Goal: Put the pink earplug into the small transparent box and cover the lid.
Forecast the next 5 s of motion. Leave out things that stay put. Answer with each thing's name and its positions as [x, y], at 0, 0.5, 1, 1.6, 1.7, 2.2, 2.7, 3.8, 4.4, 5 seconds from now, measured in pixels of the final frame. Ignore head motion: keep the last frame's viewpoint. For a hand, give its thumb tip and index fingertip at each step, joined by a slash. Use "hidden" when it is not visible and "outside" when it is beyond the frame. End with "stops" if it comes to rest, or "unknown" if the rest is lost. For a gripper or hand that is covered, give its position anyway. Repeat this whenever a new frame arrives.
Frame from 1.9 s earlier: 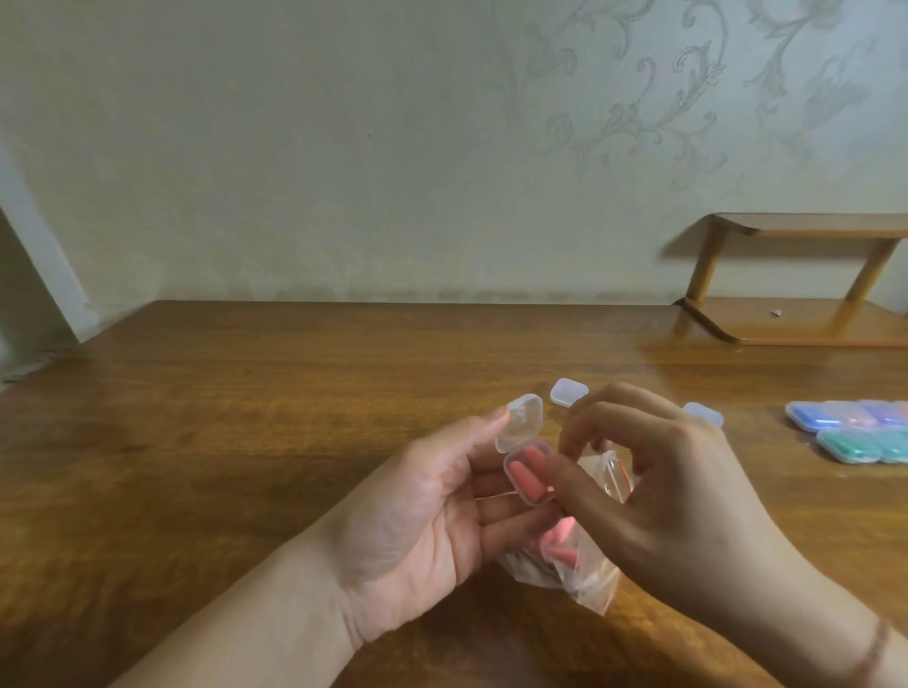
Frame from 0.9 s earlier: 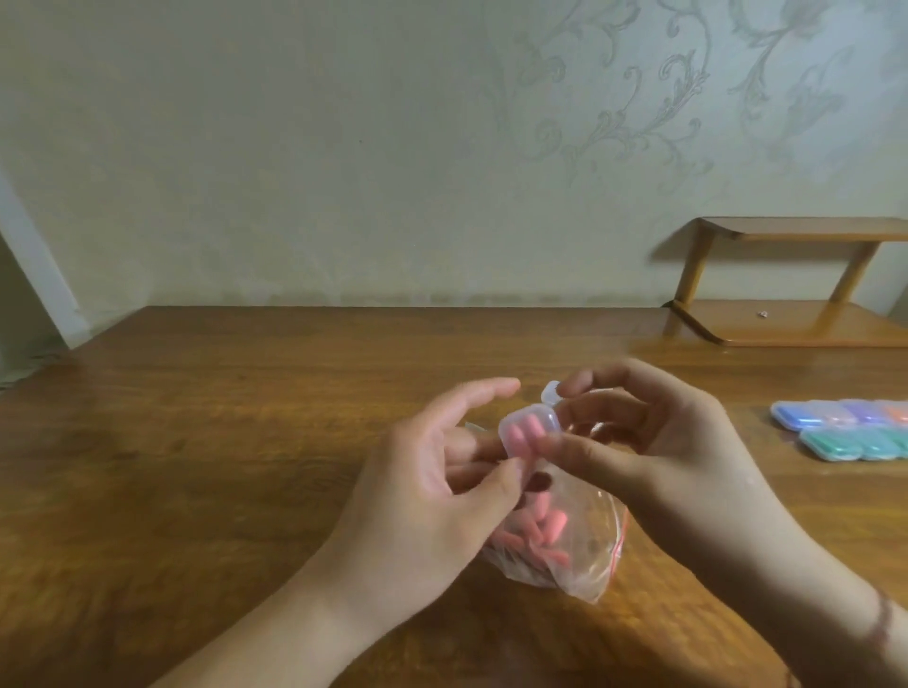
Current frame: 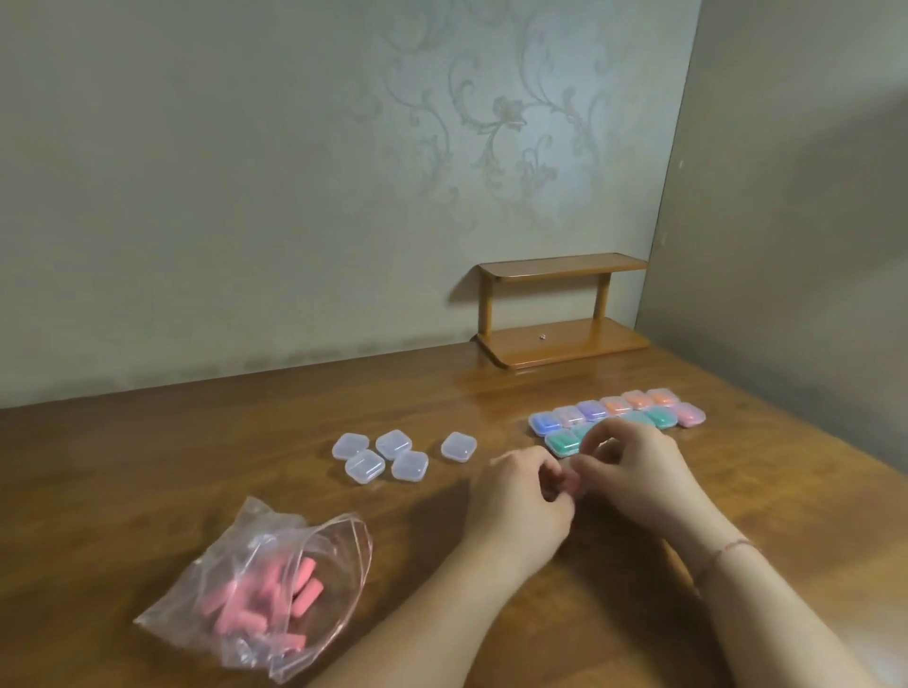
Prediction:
small transparent box: [572, 478] [584, 464] stops
small transparent box: [410, 467] [410, 467] [405, 466] [197, 486] [196, 496] [206, 510] [210, 514] [192, 526] [216, 524] [151, 495]
left hand: [576, 481]/[569, 480] [593, 497]/[578, 463] [358, 669]/[357, 665] [167, 509]/[190, 473] [159, 511]/[189, 477] [191, 517]/[197, 495] [177, 538]/[214, 499] [138, 547]/[204, 487] [200, 573]/[234, 505] [133, 484]/[194, 460]
right hand: [571, 458]/[579, 454] [599, 433]/[607, 434] [382, 473]/[387, 440] [173, 485]/[173, 471] [195, 504]/[176, 476] [233, 517]/[239, 516] [239, 515]/[249, 510] [224, 520]/[239, 521] [221, 509]/[245, 521] [295, 614]/[278, 610]

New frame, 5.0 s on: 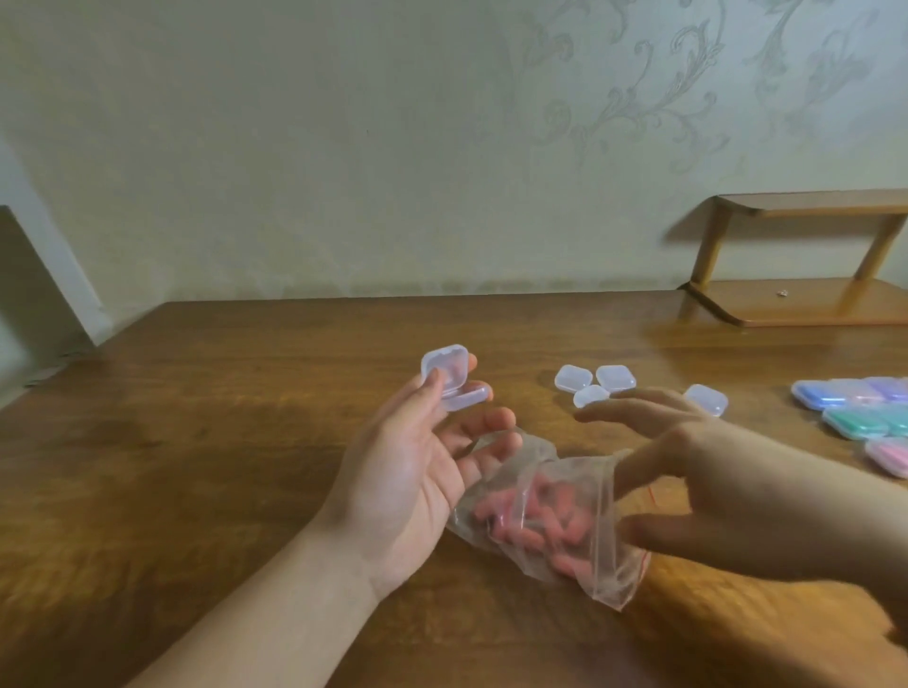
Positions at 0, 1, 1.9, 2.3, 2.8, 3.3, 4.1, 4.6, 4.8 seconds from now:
small transparent box: [454, 383] [500, 423] [458, 413] [461, 416] [494, 426] [500, 435] [522, 440] [550, 414] [617, 385]
clear plastic bag of earplugs: [550, 521] [550, 521] [550, 521] [563, 510] [578, 522] stops
pink foam earplug: hidden [507, 436] [457, 441] [460, 443] [491, 453] [498, 463] [505, 445] [537, 418] [598, 390]
pink foam earplug: hidden hidden hidden hidden [553, 423] [515, 450] [526, 442] [558, 410] [623, 385]
left hand: [456, 368]/[486, 358] [495, 387]/[552, 398] [450, 379]/[498, 380] [462, 380]/[508, 378] [475, 388]/[545, 395] [473, 393]/[537, 406] [543, 470]/[496, 325] [577, 450]/[560, 374] [642, 410]/[608, 338]
right hand: [597, 532]/[570, 523] [494, 464]/[517, 461] [601, 530]/[591, 527] [567, 502]/[587, 520] [545, 444]/[550, 431] [516, 471]/[504, 461] [539, 438]/[524, 458] [566, 401]/[548, 427] [624, 387]/[626, 338]

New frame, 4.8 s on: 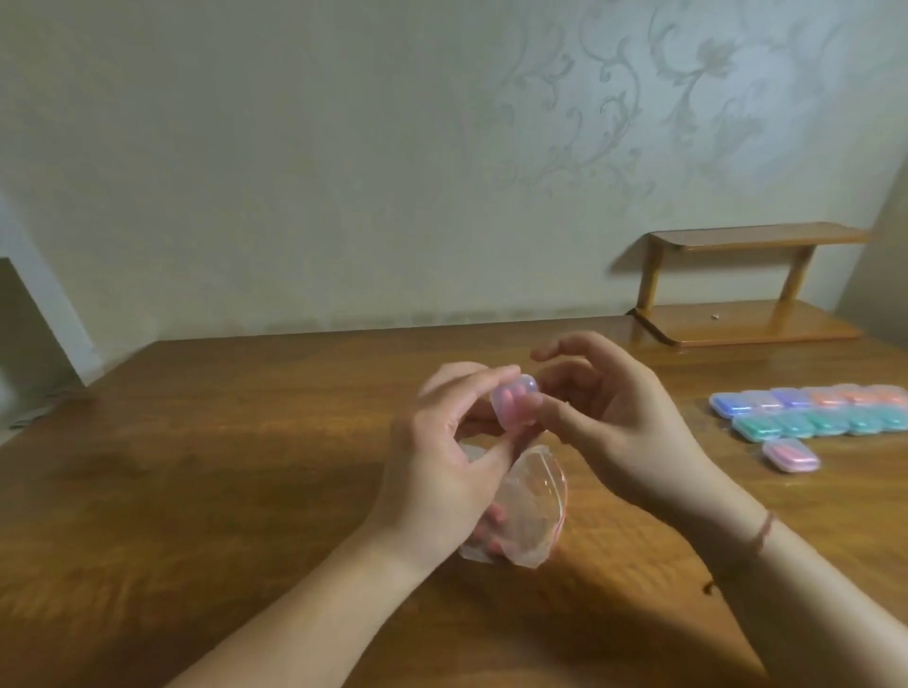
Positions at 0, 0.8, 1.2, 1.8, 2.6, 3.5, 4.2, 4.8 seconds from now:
small transparent box: [516, 401] [837, 447] stops
small transparent box: [632, 414] [632, 414] [632, 414] [557, 389] [475, 443] [490, 442] [403, 396] [460, 431]
clear plastic bag of earplugs: [514, 511] [514, 511] [514, 511] [514, 511] [514, 511] [514, 511] [466, 505] [482, 514]
pink foam earplug: hidden hidden hidden hidden hidden hidden [488, 541] [469, 433]
left hand: [537, 421]/[516, 364] [822, 457]/[817, 429] [849, 470]/[837, 447] [472, 406]/[485, 432] [452, 430]/[497, 423] [486, 486]/[489, 433] [396, 394]/[421, 388] [443, 417]/[487, 422]
right hand: [523, 403]/[528, 364] [832, 441]/[837, 428] [858, 401]/[848, 393] [550, 393]/[542, 345] [484, 458]/[476, 415] [501, 423]/[507, 430] [467, 542]/[488, 519] [461, 468]/[474, 454]

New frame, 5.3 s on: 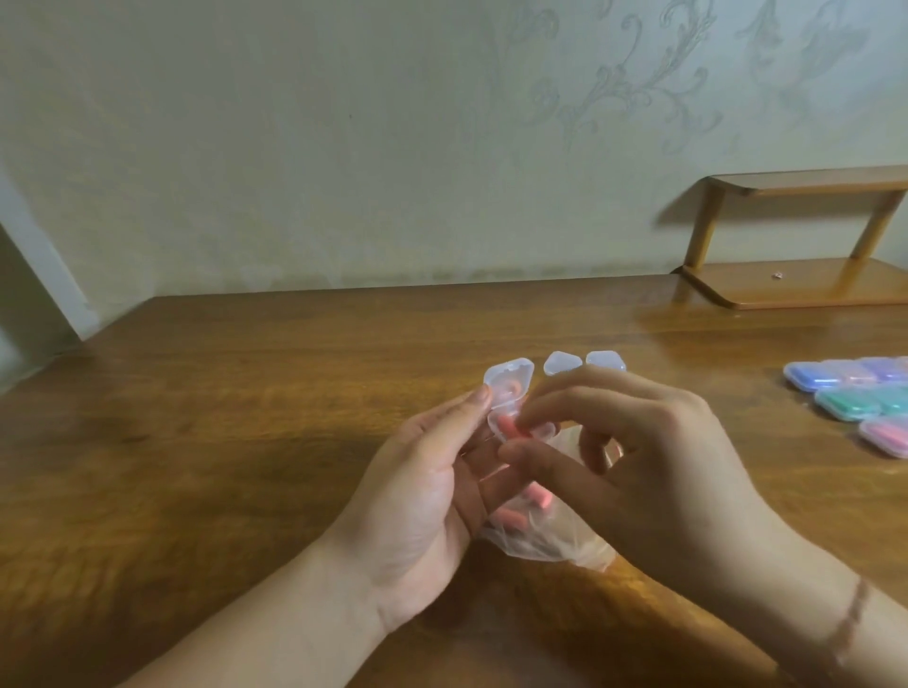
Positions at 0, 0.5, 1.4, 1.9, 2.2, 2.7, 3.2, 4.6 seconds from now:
small transparent box: [511, 404] [459, 366] [513, 406] [524, 420] [508, 422] [531, 442] [592, 405] outside
clear plastic bag of earplugs: [550, 516] [529, 493] [551, 498] stops
pink foam earplug: [511, 426] [462, 387] [510, 430] [527, 441] [502, 441] [529, 427] [557, 413] hidden
pink foam earplug: hidden hidden [552, 400] [542, 432] [522, 435] [549, 423] [578, 409] hidden
left hand: [490, 391]/[539, 399] [438, 357]/[482, 356] [492, 392]/[537, 386] [505, 407]/[550, 395] [490, 387]/[540, 393] [536, 455]/[527, 347] [556, 434]/[565, 380] outside
right hand: [506, 435]/[508, 427] [533, 496]/[555, 492] [572, 431]/[549, 404] [556, 445]/[542, 442] [570, 408]/[564, 406] [538, 444]/[526, 420] [570, 410]/[563, 378] outside

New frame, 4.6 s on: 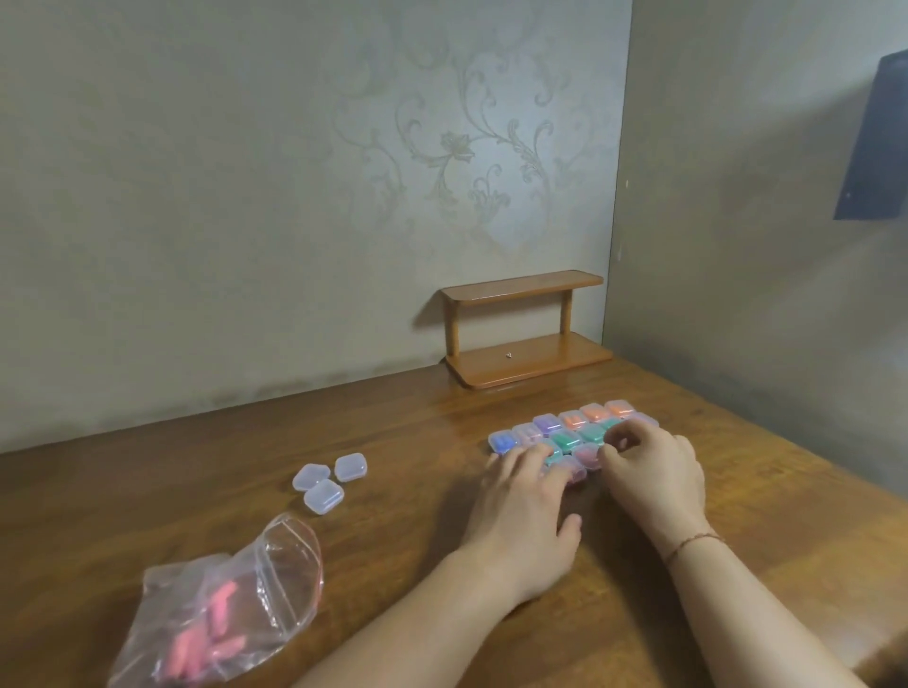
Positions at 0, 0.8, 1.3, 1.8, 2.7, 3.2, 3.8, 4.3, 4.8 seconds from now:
small transparent box: [592, 457] [572, 458] stops
small transparent box: [324, 496] [316, 501] [205, 537] [214, 555] [208, 543] [127, 524] [139, 539] [177, 536] [192, 530]
clear plastic bag of earplugs: [216, 610] [216, 610] [216, 610] [216, 610] [216, 610] [216, 610] [168, 641] [66, 672] [66, 672]
pink foam earplug: hidden hidden hidden hidden hidden [186, 659] [201, 645] [189, 530] [132, 577]
left hand: [579, 501]/[576, 454] [181, 549]/[185, 528] [126, 521]/[217, 519] [115, 588]/[185, 518] [164, 588]/[192, 535] [102, 521]/[145, 481] [106, 517]/[159, 506] [115, 526]/[193, 501] [136, 528]/[220, 508]
right hand: [604, 440]/[604, 436] [286, 515]/[302, 477] [180, 560]/[175, 526] [166, 563]/[162, 525] [190, 539]/[219, 542] [275, 500]/[260, 515] [188, 663]/[208, 632] [183, 584]/[221, 530] [136, 581]/[166, 580]

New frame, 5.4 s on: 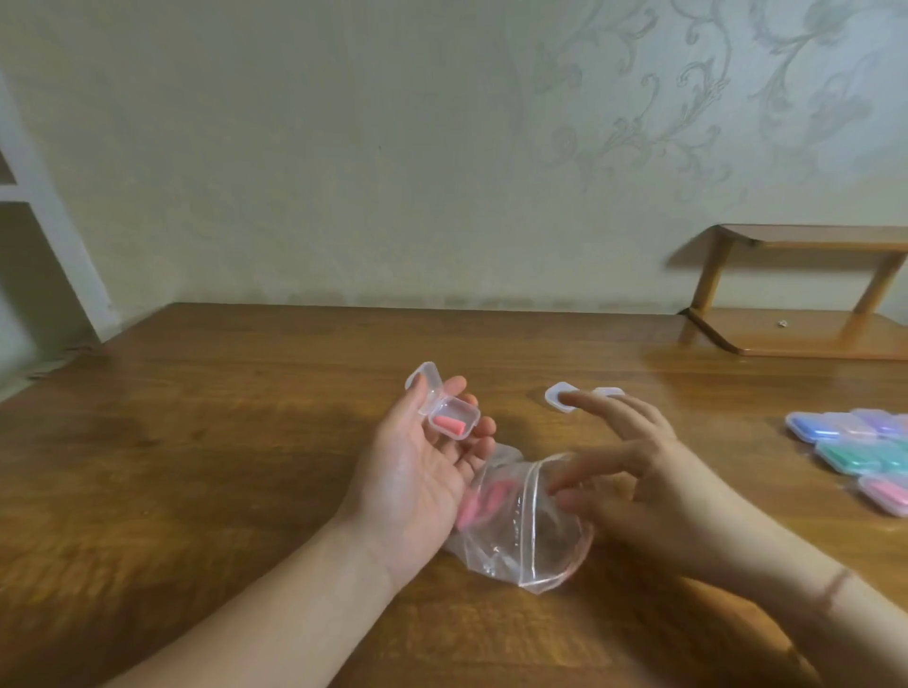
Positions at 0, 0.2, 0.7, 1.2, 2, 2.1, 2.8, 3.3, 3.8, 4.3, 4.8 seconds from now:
small transparent box: [444, 407] [445, 409] [449, 413] [456, 414] [520, 435] [524, 440] [550, 461] [678, 408] outside outside outside
clear plastic bag of earplugs: [519, 519] [515, 520] [505, 520] [505, 517] [558, 528] stops
pink foam earplug: [448, 424] [450, 426] [454, 430] [459, 431] [516, 459] [520, 464] [531, 461] hidden hidden hidden hidden
pink foam earplug: hidden hidden hidden hidden [545, 438] [542, 442] [549, 460] hidden hidden hidden hidden
left hand: [431, 373]/[467, 378] [430, 377]/[467, 382] [434, 380]/[479, 389] [439, 379]/[483, 389] [505, 391]/[567, 416] [512, 394]/[574, 419] [557, 490]/[567, 357] [663, 460]/[664, 362] outside outside [631, 401]/[631, 388]
right hand: [551, 506]/[539, 497] [519, 509]/[506, 496] [505, 518]/[516, 511] [509, 507]/[514, 504] [559, 458]/[540, 433] [559, 456]/[531, 437] [549, 471]/[545, 422] [670, 413]/[662, 383] outside outside [834, 418]/[829, 413]

